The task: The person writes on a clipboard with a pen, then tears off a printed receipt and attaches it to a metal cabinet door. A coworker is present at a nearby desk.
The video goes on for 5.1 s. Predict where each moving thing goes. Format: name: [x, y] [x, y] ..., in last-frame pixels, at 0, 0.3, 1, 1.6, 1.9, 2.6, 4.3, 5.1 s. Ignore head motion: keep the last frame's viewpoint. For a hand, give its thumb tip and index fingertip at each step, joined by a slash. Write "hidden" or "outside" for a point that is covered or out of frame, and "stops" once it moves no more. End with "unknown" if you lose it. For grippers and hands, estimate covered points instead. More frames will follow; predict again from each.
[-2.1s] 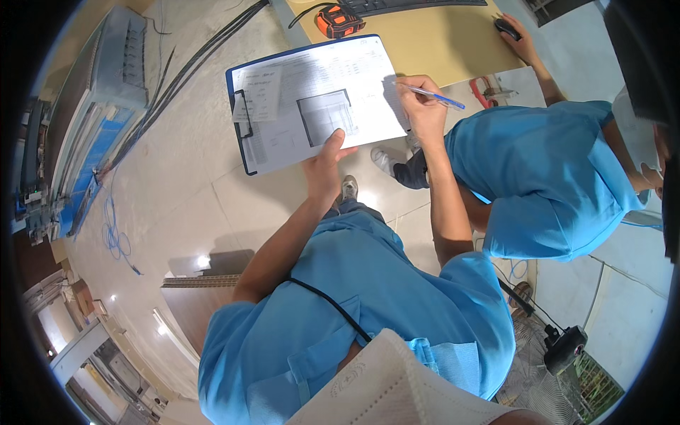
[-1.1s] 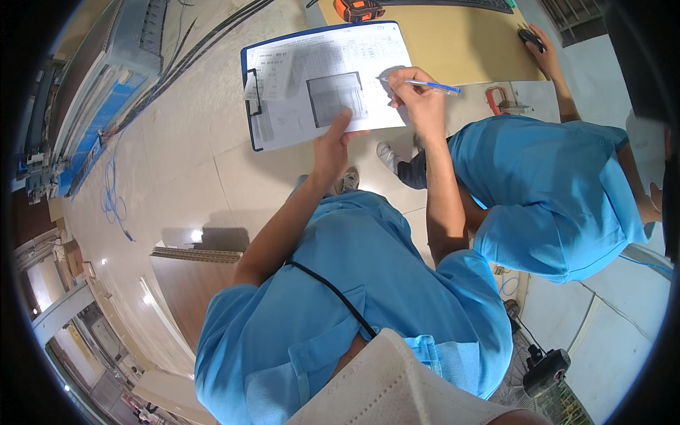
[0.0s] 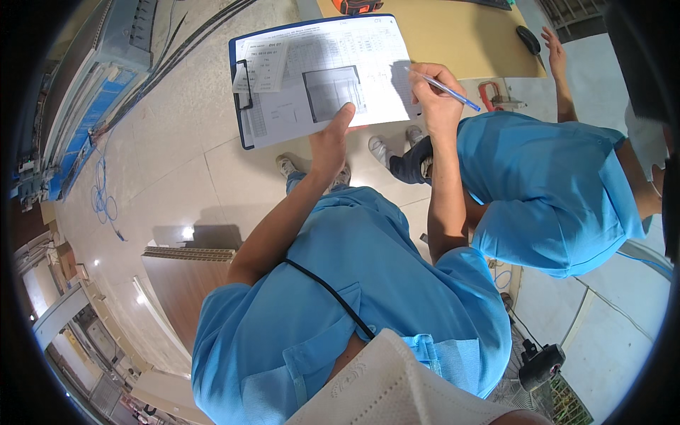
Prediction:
blue clipboard with printed papers: [323, 79] [322, 78] [323, 78] [323, 78] [324, 79] [323, 78] [330, 97] [330, 72]
blue ballpoint pen: [442, 88] [439, 80] [431, 79] [423, 80] [433, 76] [434, 77] [457, 95] [440, 64]
left hand: [348, 107]/[346, 96] [349, 108]/[348, 96] [351, 107]/[346, 95] [347, 108]/[348, 100] [346, 111]/[349, 102] [349, 105]/[348, 93] [365, 131]/[361, 117] [352, 100]/[349, 93]
right hand: [413, 76]/[413, 69] [408, 72]/[408, 69] [402, 76]/[402, 72] [397, 79]/[396, 77] [403, 75]/[403, 70] [403, 74]/[403, 70] [429, 92]/[430, 88] [426, 40]/[424, 28]

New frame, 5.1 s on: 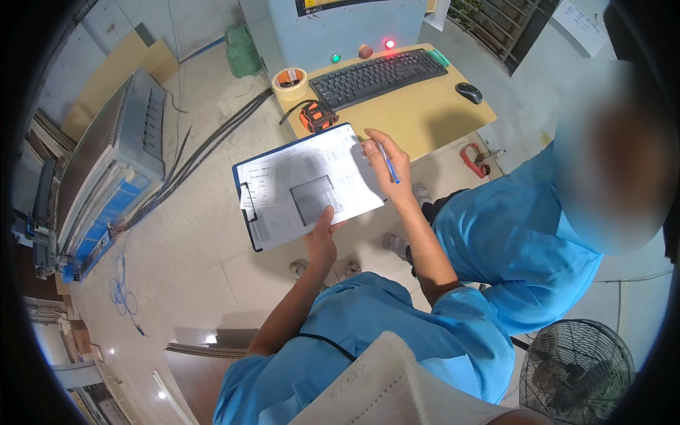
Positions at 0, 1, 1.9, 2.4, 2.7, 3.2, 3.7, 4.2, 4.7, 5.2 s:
blue clipboard with printed papers: [308, 186] [302, 189] [306, 202] [303, 192] [307, 182] [307, 179] [306, 174] [307, 171] [303, 183] [310, 193]
blue ballpoint pen: [386, 160] [363, 191] [382, 205] [366, 196] [362, 179] [315, 193] [370, 174] [372, 174] [373, 187] [379, 202]
left hand: [327, 207]/[326, 201] [329, 211]/[325, 202] [337, 227]/[333, 217] [333, 219]/[337, 219] [328, 207]/[322, 196] [337, 220]/[331, 214] [325, 195]/[320, 186] [328, 193]/[323, 182] [329, 205]/[320, 196] [336, 221]/[334, 214]
right hand: [369, 145]/[368, 134] [349, 184]/[348, 174] [360, 197]/[362, 188] [345, 189]/[346, 179] [345, 175]/[343, 164] [297, 194]/[290, 184] [360, 173]/[363, 157] [359, 175]/[364, 159] [362, 182]/[365, 167] [367, 197]/[367, 182]

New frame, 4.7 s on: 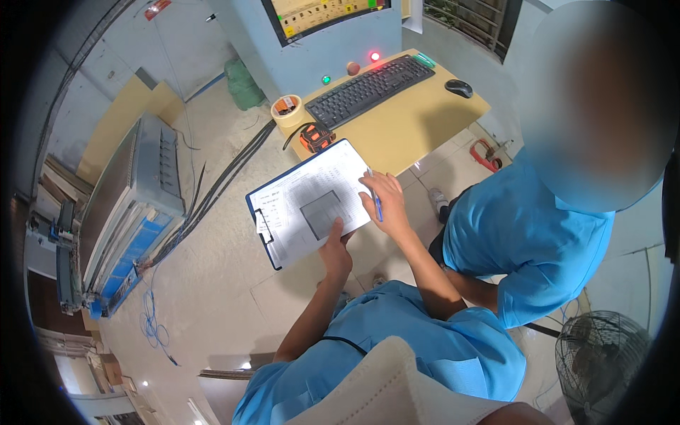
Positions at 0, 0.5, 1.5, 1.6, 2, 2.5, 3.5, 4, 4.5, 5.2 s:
blue clipboard with printed papers: [311, 202] [319, 210] [312, 198] [315, 208] [314, 222] [302, 191] [312, 202] [341, 165] [345, 160] [348, 181]
blue ballpoint pen: [374, 195] [381, 208] [375, 196] [376, 203] [385, 217] [365, 187] [403, 194] [382, 173] [384, 168] [294, 230]
left hand: [337, 218]/[329, 211] [346, 232]/[345, 226] [336, 218]/[335, 211] [352, 232]/[346, 228] [346, 238]/[339, 226] [331, 211]/[326, 202] [348, 231]/[342, 222] [368, 195]/[369, 185] [369, 189]/[372, 180] [375, 217]/[363, 219]
right hand: [363, 192]/[364, 179] [370, 206]/[368, 192] [364, 189]/[366, 176] [366, 200]/[365, 185] [372, 213]/[371, 199] [354, 187]/[356, 170] [392, 184]/[398, 177] [377, 179]/[377, 161] [379, 174]/[380, 154] [286, 233]/[273, 215]

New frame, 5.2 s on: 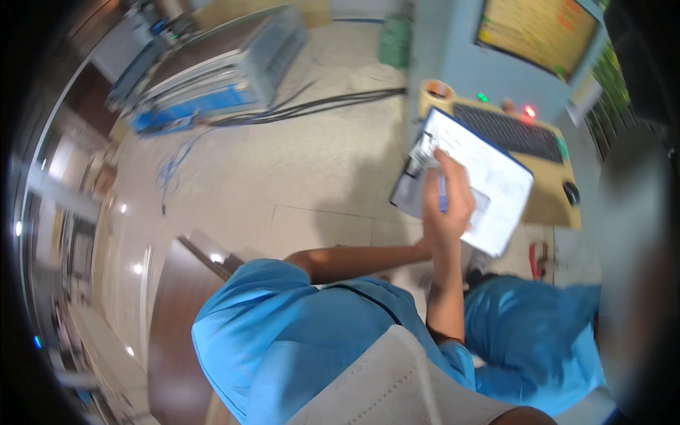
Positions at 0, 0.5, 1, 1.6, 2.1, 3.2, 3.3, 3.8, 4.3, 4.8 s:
blue clipboard with printed papers: [464, 182] [426, 175] [442, 177] [436, 174] [419, 182] [325, 291] [329, 298] [337, 338] [348, 336] [358, 299]
blue ballpoint pen: [440, 181] [449, 172] [466, 196] [466, 191] [454, 215] [383, 327] [389, 335] [403, 358] [401, 364] [410, 352]
left hand: [464, 224]/[448, 218] [420, 222]/[418, 214] [438, 203]/[441, 194] [427, 196]/[433, 189] [416, 211]/[419, 206] [327, 291]/[331, 289] [327, 300]/[332, 297] [335, 338]/[339, 338] [346, 339]/[351, 339] [357, 322]/[361, 313]
right hand: [431, 177]/[434, 155] [435, 171]/[443, 154] [455, 196]/[467, 186] [448, 195]/[466, 179] [449, 212]/[457, 202] [377, 330]/[383, 327] [381, 338]/[387, 334] [399, 358]/[400, 363] [395, 365]/[393, 368] [407, 348]/[402, 351]

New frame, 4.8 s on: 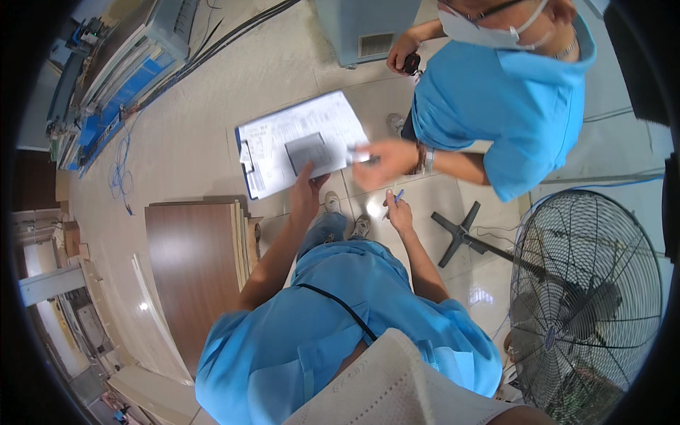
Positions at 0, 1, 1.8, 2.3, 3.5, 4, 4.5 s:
blue clipboard with printed papers: [301, 143] [293, 34] [291, 29] [279, 43] [262, 56] [258, 57] [262, 51]
blue ballpoint pen: [394, 203] [333, 155] [316, 45] [250, 101] [329, 259] [318, 234] [327, 219]
left hand: [311, 168]/[311, 159] [307, 53]/[308, 49] [303, 58]/[310, 53] [283, 71]/[289, 67] [289, 85]/[280, 76] [282, 83]/[275, 74] [285, 82]/[282, 81]
right hand: [387, 196]/[386, 207] [321, 151]/[322, 148] [308, 45]/[312, 27] [235, 101]/[228, 83] [316, 267]/[304, 262] [303, 239]/[293, 232] [317, 227]/[307, 218]

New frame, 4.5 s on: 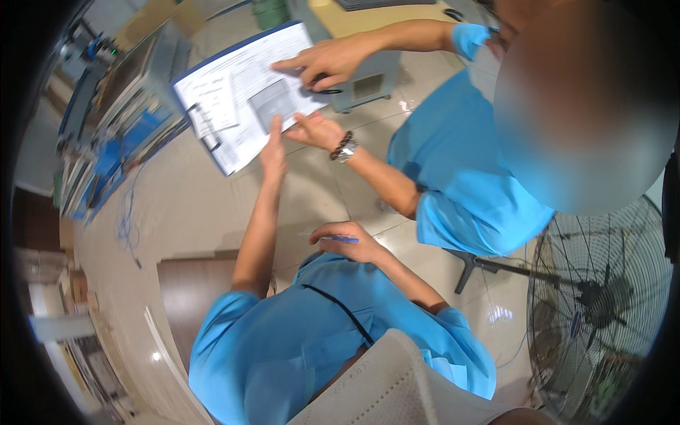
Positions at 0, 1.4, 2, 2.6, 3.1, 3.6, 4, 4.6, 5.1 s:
blue clipboard with printed papers: [252, 96] [326, 221] [378, 41] [396, 20] [399, 20] [402, 27] stops
blue ballpoint pen: [331, 238] [442, 173] [481, 62] outside [435, 2] [442, 5] [447, 7] [451, 10] [441, 8]
left hand: [276, 120]/[274, 121] [324, 223]/[327, 221] [386, 45]/[383, 45] [413, 21]/[414, 28] [441, 26]/[431, 10] [433, 30]/[425, 11] [433, 31]/[431, 12] [440, 37]/[436, 16] [433, 35]/[428, 14]
right hand: [324, 247]/[313, 240] [436, 163]/[429, 162] [469, 48]/[467, 48] outside outside [430, 0]/[425, 1] [434, 3]/[429, 3] [438, 5]/[434, 5] [432, 6]/[428, 5]

